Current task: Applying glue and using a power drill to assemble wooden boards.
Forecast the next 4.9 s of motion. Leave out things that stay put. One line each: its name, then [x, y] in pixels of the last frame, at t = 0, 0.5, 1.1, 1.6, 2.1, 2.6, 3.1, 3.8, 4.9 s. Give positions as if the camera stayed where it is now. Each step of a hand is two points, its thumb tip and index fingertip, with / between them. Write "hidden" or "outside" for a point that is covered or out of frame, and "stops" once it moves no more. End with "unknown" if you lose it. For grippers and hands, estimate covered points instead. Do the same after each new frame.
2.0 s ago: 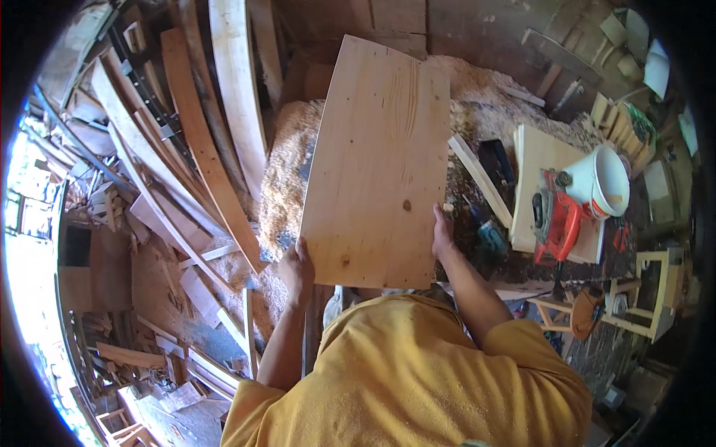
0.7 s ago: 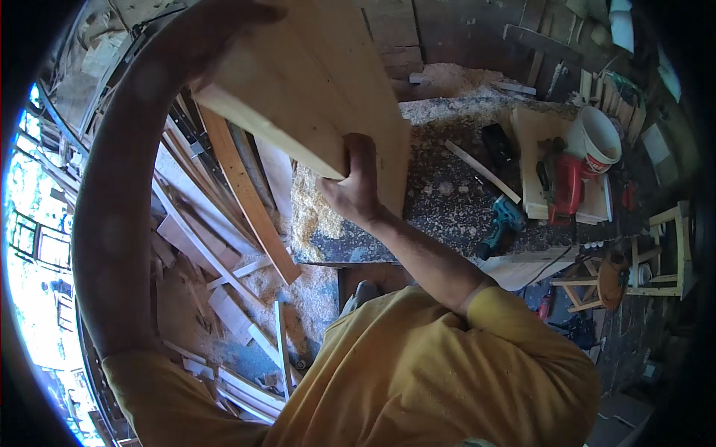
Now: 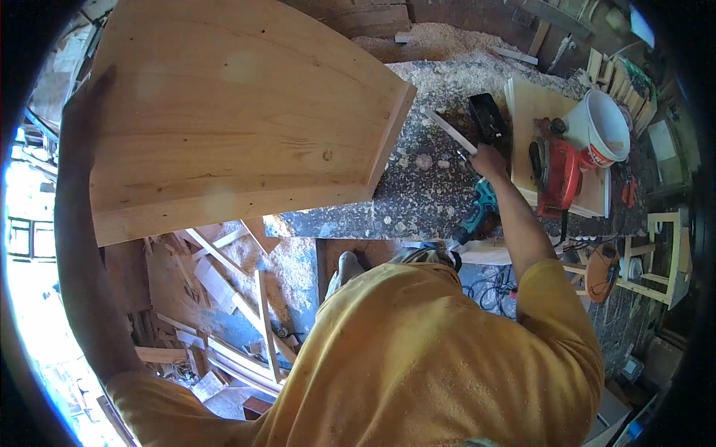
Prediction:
wide pine panel: [252, 117] [285, 45] [341, 179] [372, 158] [368, 150] stops
short wooden strip: [461, 139] [502, 119] [544, 233] [484, 245] [429, 246] [375, 214] [371, 230] [397, 264] [396, 278]
left hand: [111, 72]/[105, 75] outside [368, 295]/[393, 271] [381, 259]/[399, 243] [431, 251]/[428, 238] [351, 192]/[377, 192] [362, 235]/[366, 229] [409, 268]/[404, 264] [377, 280]/[405, 266]
right hand: [472, 157]/[480, 154] [510, 142]/[511, 141] [533, 250]/[530, 242] [472, 282]/[492, 258] [436, 281]/[422, 265] [401, 269]/[405, 250] [600, 172]/[600, 163] [597, 125]/[595, 126] [597, 130]/[596, 126]

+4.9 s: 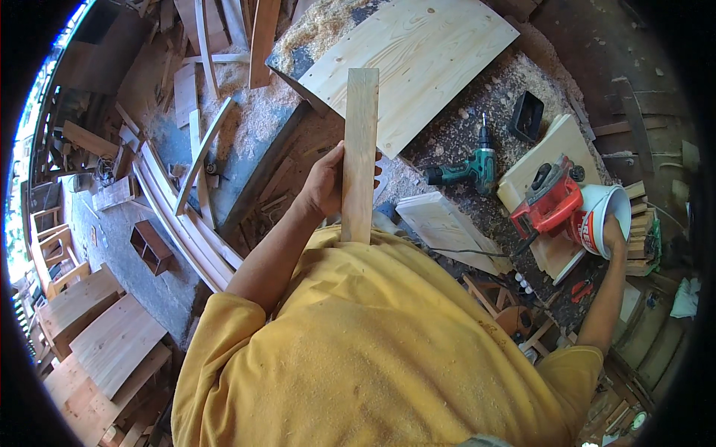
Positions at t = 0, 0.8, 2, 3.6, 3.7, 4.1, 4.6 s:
short wooden strip: [359, 154] [334, 124] [236, 122] [242, 105] [243, 106] [251, 108] [249, 108]
thin glue spreading stick: hidden [633, 293] [280, 134] [361, 85] [361, 86] [351, 87] [306, 100]
left hand: [342, 140]/[375, 149] [325, 121]/[338, 112] [240, 135]/[239, 110] [252, 118]/[242, 89] [254, 119]/[245, 91] [263, 119]/[256, 93] [262, 116]/[262, 99]
right hand: [600, 222]/[602, 220] [624, 312]/[623, 305] [293, 163]/[299, 145] [366, 116]/[374, 104] [365, 116]/[373, 104] [352, 123]/[360, 112] [312, 131]/[320, 124]

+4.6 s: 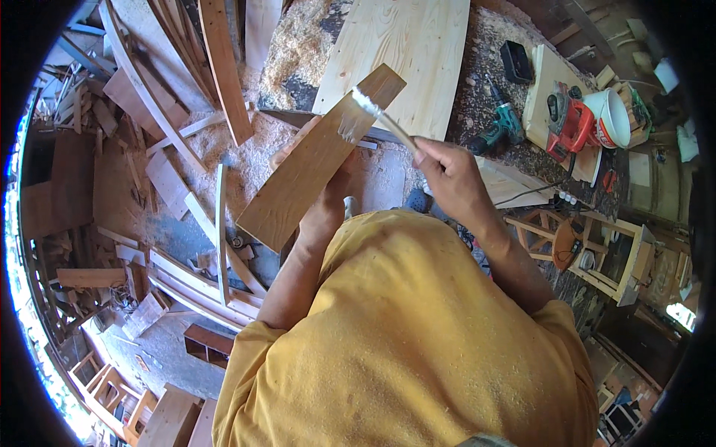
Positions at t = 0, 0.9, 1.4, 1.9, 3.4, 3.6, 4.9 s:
short wooden strip: [322, 154] [325, 140] [324, 140] [320, 133] [341, 128] [347, 129] [334, 150]
thin glue spreading stick: [389, 123] [366, 137] [328, 171] [315, 228] [402, 123] [396, 137] [532, 71]
left hand: [344, 156]/[333, 139] [343, 146]/[337, 134] [346, 139]/[333, 121] [344, 132]/[324, 112] [345, 173]/[338, 127] [347, 174]/[342, 129] [343, 171]/[330, 132]
right hand: [419, 151]/[414, 142] [404, 169]/[397, 153] [376, 203]/[365, 184] [374, 220]/[358, 205] [466, 122]/[445, 101] [461, 130]/[438, 112] [562, 103]/[553, 99]

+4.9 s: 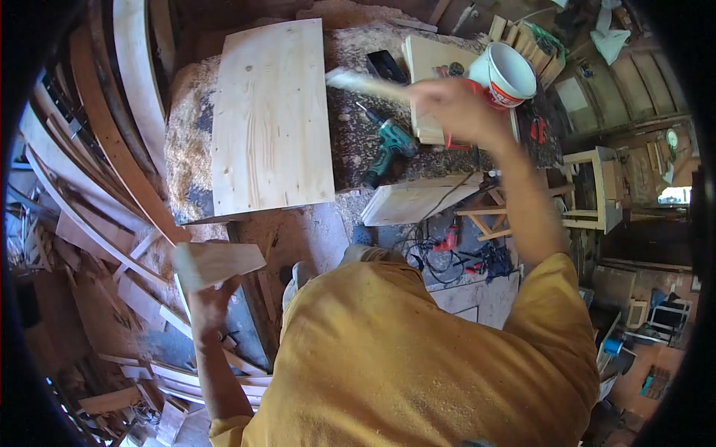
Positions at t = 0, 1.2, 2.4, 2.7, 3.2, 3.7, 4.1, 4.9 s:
wide pine panel: [272, 112] [273, 117] [264, 127] [267, 130] [271, 129] [269, 130] [272, 123] [264, 112]
short wooden strip: [220, 263] [284, 234] [282, 193] [285, 195] [285, 196] [284, 198] hidden hidden
left hand: [231, 279]/[213, 247] [267, 242]/[271, 223] [254, 195]/[257, 172] [254, 198]/[259, 173] [254, 201]/[259, 175] [257, 200]/[264, 176] [252, 194]/[253, 195] [244, 204]/[243, 202]
right hand: [420, 103]/[412, 103] [341, 158]/[340, 168] [337, 151]/[338, 165] [333, 162]/[341, 171] [334, 168]/[343, 173] [337, 169]/[338, 173] [347, 164]/[349, 167] [343, 177]/[343, 179]

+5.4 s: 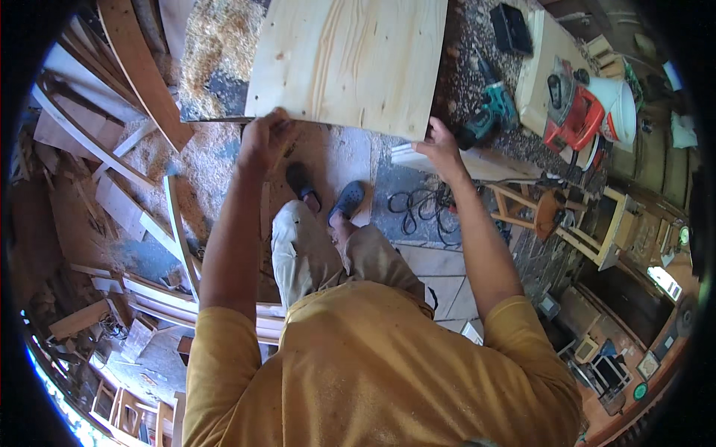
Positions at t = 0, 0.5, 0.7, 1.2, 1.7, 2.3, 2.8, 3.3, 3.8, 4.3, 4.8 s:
wide pine panel: [356, 39] [356, 56] [354, 67] [346, 75] [339, 77] [367, 82] [370, 77] [373, 71] [353, 76] [350, 78] [347, 75]
short wooden strip: hidden hidden hidden [341, 115] [339, 108] [351, 114] [351, 110] [354, 103] stops
left hand: [283, 112]/[288, 112] [278, 108]/[286, 107] [277, 114]/[279, 123] [278, 115]/[273, 86] [279, 118]/[270, 85] [263, 108]/[255, 80] [261, 107]/[256, 77] [262, 97]/[259, 68] [270, 97]/[266, 71] [274, 100]/[266, 72] [276, 98]/[270, 74]
right hand: [418, 140]/[423, 122] [420, 139]/[431, 119] [419, 138]/[429, 117] [434, 142]/[446, 112] [428, 138]/[443, 112] [418, 136]/[428, 117] [417, 132]/[425, 118] [424, 128]/[430, 108] [429, 129]/[437, 109] stops

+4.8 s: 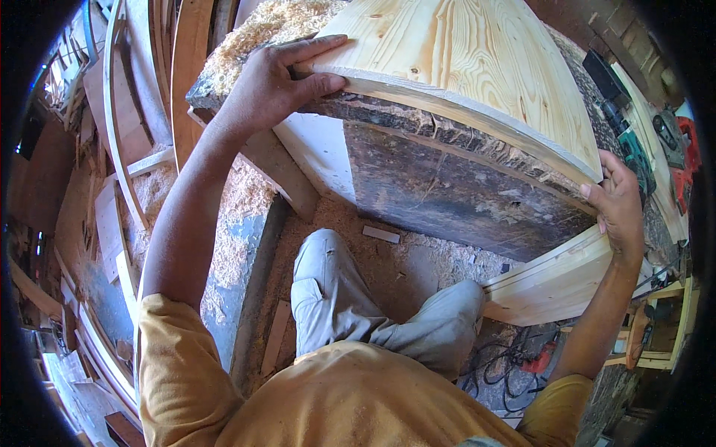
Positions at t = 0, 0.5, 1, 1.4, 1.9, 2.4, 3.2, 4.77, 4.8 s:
wide pine panel: [475, 54] [468, 57] [476, 56] [475, 56] [471, 60] [473, 68] [473, 55] [476, 31] [476, 31]
left hand: [343, 80]/[345, 41] [330, 81]/[335, 39] [322, 81]/[326, 39] [327, 79]/[323, 41] [328, 78]/[323, 39] [327, 79]/[323, 41] [348, 78]/[353, 38] [533, 132]/[513, 94] [534, 134]/[515, 95]
right hand: [586, 188]/[585, 158] [580, 183]/[580, 155] [582, 185]/[577, 168] [586, 182]/[579, 159] [586, 181]/[580, 161] [587, 176]/[582, 153] [598, 158]/[590, 164] [604, 127]/[604, 135] [615, 111]/[612, 116]

